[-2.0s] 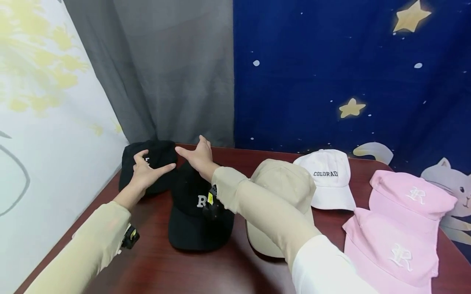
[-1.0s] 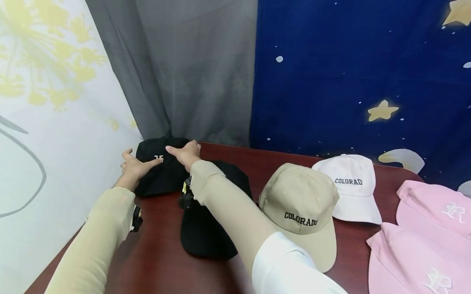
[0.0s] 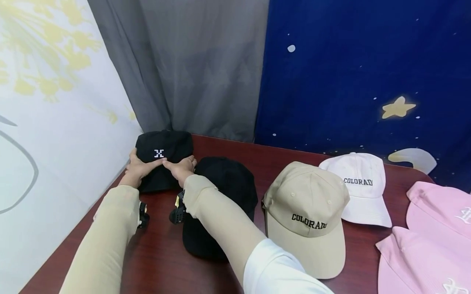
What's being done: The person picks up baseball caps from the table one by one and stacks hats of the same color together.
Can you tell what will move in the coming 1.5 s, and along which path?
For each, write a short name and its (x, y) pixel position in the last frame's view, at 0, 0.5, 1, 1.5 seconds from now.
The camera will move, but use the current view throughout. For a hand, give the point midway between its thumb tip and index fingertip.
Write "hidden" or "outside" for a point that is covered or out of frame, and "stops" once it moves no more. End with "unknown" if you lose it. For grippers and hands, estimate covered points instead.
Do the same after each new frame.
black cap with X logo: (162, 158) (162, 160) (159, 160) (151, 158)
left hand: (143, 153) (146, 155) (143, 155) (133, 152)

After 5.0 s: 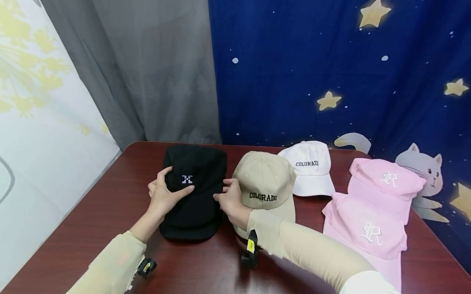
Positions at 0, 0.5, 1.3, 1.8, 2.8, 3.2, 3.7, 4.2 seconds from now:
black cap with X logo: (191, 183) (192, 190) (191, 192) (191, 192) (196, 192) stops
left hand: (175, 177) (176, 183) (175, 187) (175, 187) (205, 153) (245, 149) (284, 153) (312, 168)
right hand: (214, 188) (213, 194) (211, 197) (211, 197) (257, 173) (285, 168) (321, 168) (359, 178)

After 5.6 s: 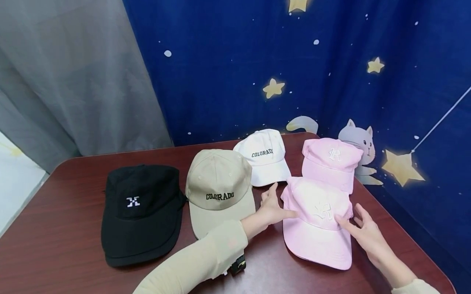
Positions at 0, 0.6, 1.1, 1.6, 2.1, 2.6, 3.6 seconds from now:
pink cap with R logo: (318, 220) (317, 219) (313, 219) (310, 227) (308, 236) stops
left hand: (283, 198) (294, 205) (292, 208) (285, 215) (282, 226) (279, 221) (299, 167)
right hand: (346, 211) (339, 215) (334, 213) (329, 217) (327, 223) (327, 221) (349, 174)

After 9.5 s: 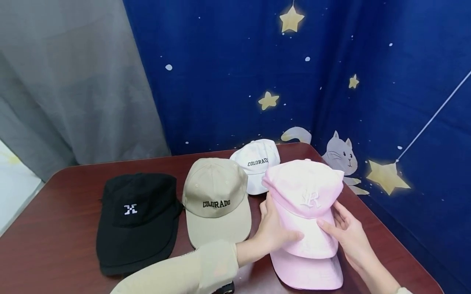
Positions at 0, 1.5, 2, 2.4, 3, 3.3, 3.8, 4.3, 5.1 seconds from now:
pink cap with R logo: (305, 206) (304, 235) stops
left hand: (281, 212) (279, 244) (279, 247) (279, 242) (277, 190) (274, 153) (263, 130) (249, 139) (247, 159)
right hand: (323, 210) (323, 240) (323, 243) (326, 237) (312, 175) (294, 144) (286, 125) (280, 137) (272, 166)

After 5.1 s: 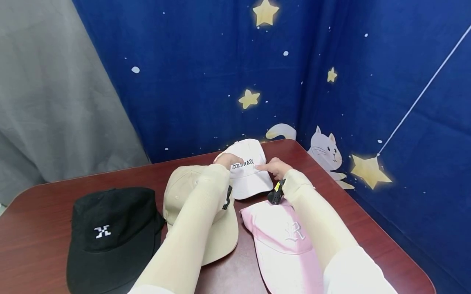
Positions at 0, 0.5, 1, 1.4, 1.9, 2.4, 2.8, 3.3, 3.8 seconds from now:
white Colorado cap: (244, 167) (244, 167) (247, 165) (248, 161) (259, 157) (270, 163) (274, 168) (273, 170) hidden
left hand: (231, 161) (231, 166) (231, 167) (232, 165) (244, 162) (255, 169) (256, 175) (254, 176) unknown
right hand: (257, 167) (257, 167) (261, 168) (260, 165) (270, 160) (282, 166) (288, 173) (286, 174) unknown

